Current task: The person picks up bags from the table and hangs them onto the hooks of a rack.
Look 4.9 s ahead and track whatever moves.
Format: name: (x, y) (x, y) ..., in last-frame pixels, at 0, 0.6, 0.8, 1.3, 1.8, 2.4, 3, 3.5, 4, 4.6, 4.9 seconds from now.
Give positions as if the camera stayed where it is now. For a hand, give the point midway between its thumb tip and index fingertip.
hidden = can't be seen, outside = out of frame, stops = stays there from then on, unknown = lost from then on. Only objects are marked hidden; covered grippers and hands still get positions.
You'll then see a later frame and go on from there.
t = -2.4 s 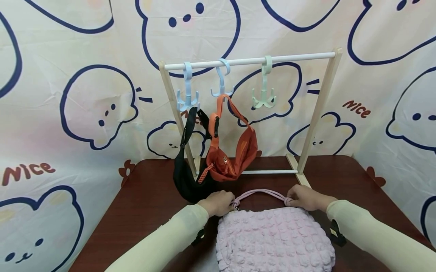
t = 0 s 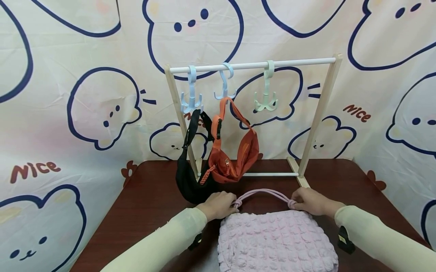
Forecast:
left hand: (231, 210) (232, 209) (232, 208) (233, 207) (233, 206) (234, 204) (236, 202) (236, 202) stops
right hand: (286, 208) (286, 207) (287, 207) (288, 205) (288, 204) (290, 202) (291, 200) (292, 200) (292, 198) (293, 196) (294, 195)

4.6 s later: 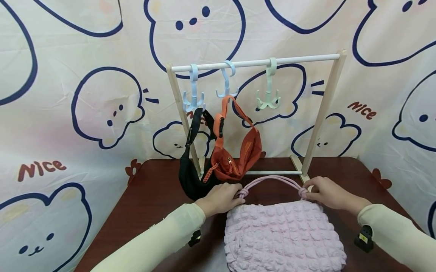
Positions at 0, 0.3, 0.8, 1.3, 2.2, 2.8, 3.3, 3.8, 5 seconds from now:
pink puffy handbag: (283, 236) (283, 235) (284, 235) (284, 234) (284, 232) (284, 229) (284, 227) (283, 224) (281, 213)
left hand: (239, 198) (239, 197) (240, 196) (240, 194) (240, 190) (241, 186) (241, 184) (240, 182) (241, 175)
right hand: (296, 195) (297, 193) (297, 193) (298, 191) (300, 186) (301, 183) (302, 180) (302, 178) (303, 171)

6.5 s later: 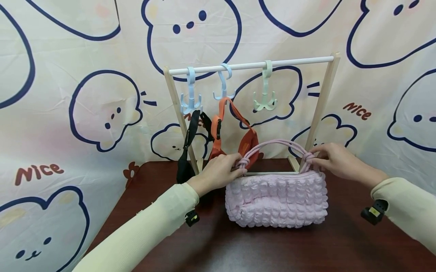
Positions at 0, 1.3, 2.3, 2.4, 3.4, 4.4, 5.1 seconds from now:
pink puffy handbag: (277, 199) (274, 189) (272, 181) (273, 181) (273, 175) (272, 172) (273, 170)
left hand: (239, 169) (238, 162) (238, 154) (238, 154) (239, 147) (240, 143) (240, 140)
right hand: (302, 160) (301, 151) (303, 143) (303, 142) (305, 136) (305, 133) (307, 130)

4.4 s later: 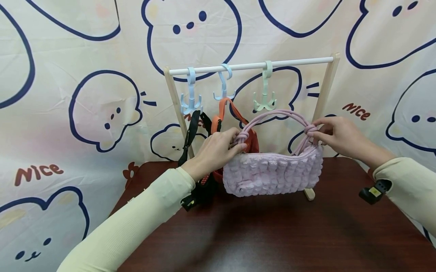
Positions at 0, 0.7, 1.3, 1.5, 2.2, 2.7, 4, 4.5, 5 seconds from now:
pink puffy handbag: (272, 172) (274, 170) (274, 169) (274, 168) (274, 165) (274, 164) (272, 161) stops
left hand: (240, 143) (240, 140) (243, 138) (243, 137) (243, 133) (243, 131) stops
right hand: (305, 133) (307, 131) (306, 129) (306, 128) (306, 124) (306, 122) (299, 121) stops

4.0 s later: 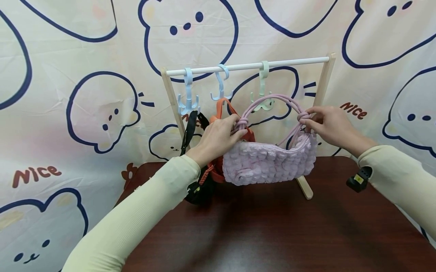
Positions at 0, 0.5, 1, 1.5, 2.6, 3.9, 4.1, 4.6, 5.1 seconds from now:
pink puffy handbag: (269, 161) (269, 161) (268, 161) (266, 162) (265, 165) (265, 168) (265, 169) stops
left hand: (240, 128) (241, 128) (242, 129) (242, 130) (243, 131) (242, 135) (243, 136) (243, 140) (243, 141)
right hand: (296, 121) (296, 120) (294, 121) (293, 123) (291, 127) (290, 131) (290, 131) (289, 133) (286, 134)

